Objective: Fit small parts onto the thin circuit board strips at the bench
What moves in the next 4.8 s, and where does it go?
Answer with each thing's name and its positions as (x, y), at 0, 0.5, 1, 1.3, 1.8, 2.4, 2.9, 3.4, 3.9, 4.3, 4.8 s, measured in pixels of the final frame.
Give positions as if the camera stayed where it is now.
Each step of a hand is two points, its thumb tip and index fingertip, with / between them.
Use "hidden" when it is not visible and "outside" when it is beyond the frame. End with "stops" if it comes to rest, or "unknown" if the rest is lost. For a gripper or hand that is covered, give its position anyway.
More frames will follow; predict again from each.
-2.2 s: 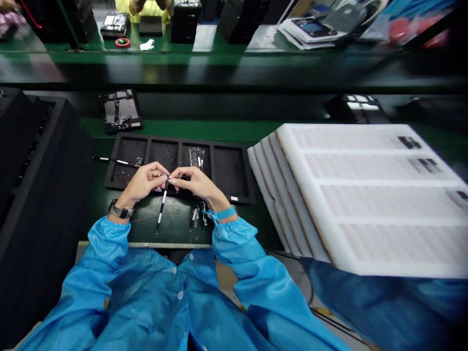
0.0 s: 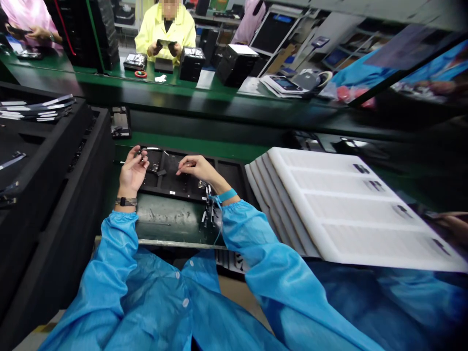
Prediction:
thin circuit board strip with black and white cable: (150, 149) (158, 153) (170, 158) (177, 159) (180, 162) (180, 162) (180, 163) (182, 165) (179, 161) (205, 113) hidden
left hand: (142, 155)/(139, 149) (158, 161)/(153, 156) (169, 166)/(162, 161) (176, 170)/(169, 166) (181, 173)/(173, 170) (184, 174)/(173, 171) (183, 174)/(174, 171) (184, 175)/(174, 173) (178, 170)/(172, 166) (205, 115)/(208, 109) (280, 121)/(279, 123)
right hand: (179, 171)/(179, 169) (178, 176)/(175, 178) (180, 177)/(177, 178) (182, 178)/(180, 180) (181, 177)/(179, 181) (182, 178)/(179, 181) (182, 178)/(179, 181) (181, 179)/(180, 182) (185, 175)/(183, 175) (235, 163)/(231, 163) (244, 161)/(239, 161)

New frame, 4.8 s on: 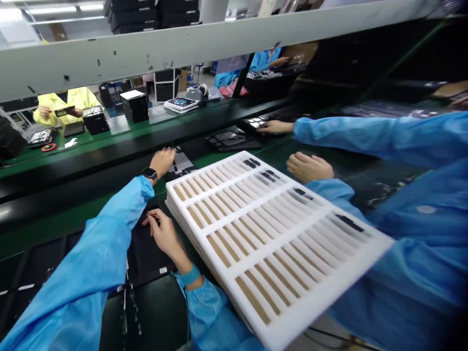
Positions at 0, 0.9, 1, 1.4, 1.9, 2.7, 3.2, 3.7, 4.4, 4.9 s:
bunch of thin circuit board strips: (128, 292) (128, 292) (128, 292) (128, 292) (132, 260) (120, 241) (99, 284) (73, 338) (60, 339) outside
left hand: (169, 157)/(173, 156) outside outside (12, 347)/(23, 329) (122, 231)/(114, 226) (121, 223)/(115, 214) unknown

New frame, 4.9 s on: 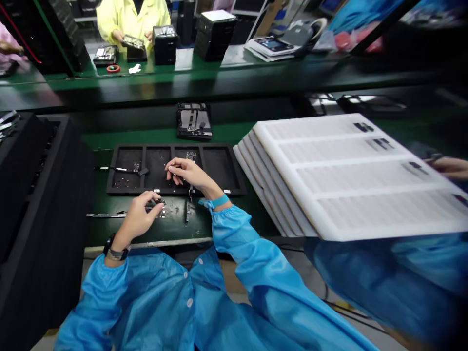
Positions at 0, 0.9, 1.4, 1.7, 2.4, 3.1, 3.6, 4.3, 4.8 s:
bunch of thin circuit board strips: (123, 214) (140, 213) stops
thin circuit board strip with black and white cable: hidden (158, 189) (157, 192) (158, 192) (148, 180) (136, 147) (159, 157) (160, 162) (162, 163)
left hand: (161, 203)/(161, 203) (167, 171)/(163, 168) (170, 174)/(164, 171) (171, 175)/(164, 172) (138, 164)/(133, 163) (134, 162)/(130, 157) (159, 171)/(153, 168) (163, 176)/(156, 173) (164, 178)/(157, 174)
right hand: (166, 169)/(166, 170) (165, 175)/(166, 179) (165, 178)/(166, 182) (165, 178)/(166, 182) (164, 160)/(164, 158) (164, 166)/(166, 168) (162, 176)/(162, 178) (162, 178)/(164, 183) (163, 180)/(163, 183)

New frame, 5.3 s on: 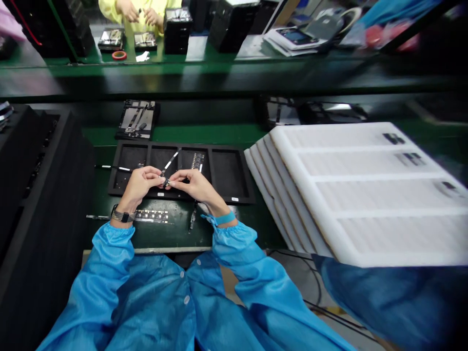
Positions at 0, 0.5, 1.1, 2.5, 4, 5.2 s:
thin circuit board strip with black and white cable: (169, 164) (185, 112) hidden hidden hidden hidden
left hand: (168, 181)/(161, 175) (187, 115)/(186, 104) (281, 113)/(281, 117) (162, 218)/(162, 216) (175, 172)/(169, 170) (182, 182)/(174, 179)
right hand: (168, 183)/(168, 184) (221, 153)/(218, 149) (245, 149)/(238, 145) (216, 156)/(216, 160) (176, 179)/(176, 182) (175, 188)/(177, 188)

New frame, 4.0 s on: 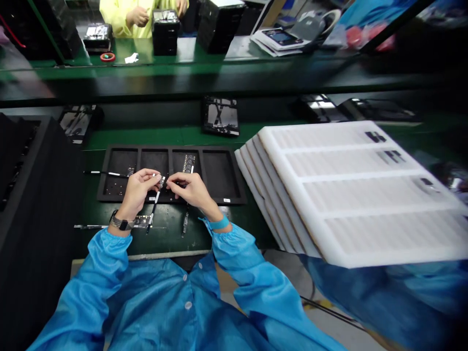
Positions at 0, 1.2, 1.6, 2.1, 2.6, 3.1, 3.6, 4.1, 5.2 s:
thin circuit board strip with black and white cable: (156, 198) (158, 203) (143, 193) (136, 189) (135, 188) (135, 188) (134, 187) (134, 187) (137, 162)
left hand: (165, 177)/(159, 175) (171, 187)/(164, 183) (148, 173)/(145, 170) (131, 166)/(129, 164) (129, 165)/(128, 163) (128, 165)/(126, 163) (127, 165)/(126, 163) (126, 164)/(125, 163) (131, 166)/(127, 163)
right hand: (166, 184)/(166, 186) (165, 193)/(167, 192) (174, 175)/(173, 175) (167, 188)/(164, 190) (162, 185)/(161, 188) (155, 180)/(153, 182) (155, 179)/(152, 180) (154, 172)/(152, 175) (154, 175)/(158, 180)

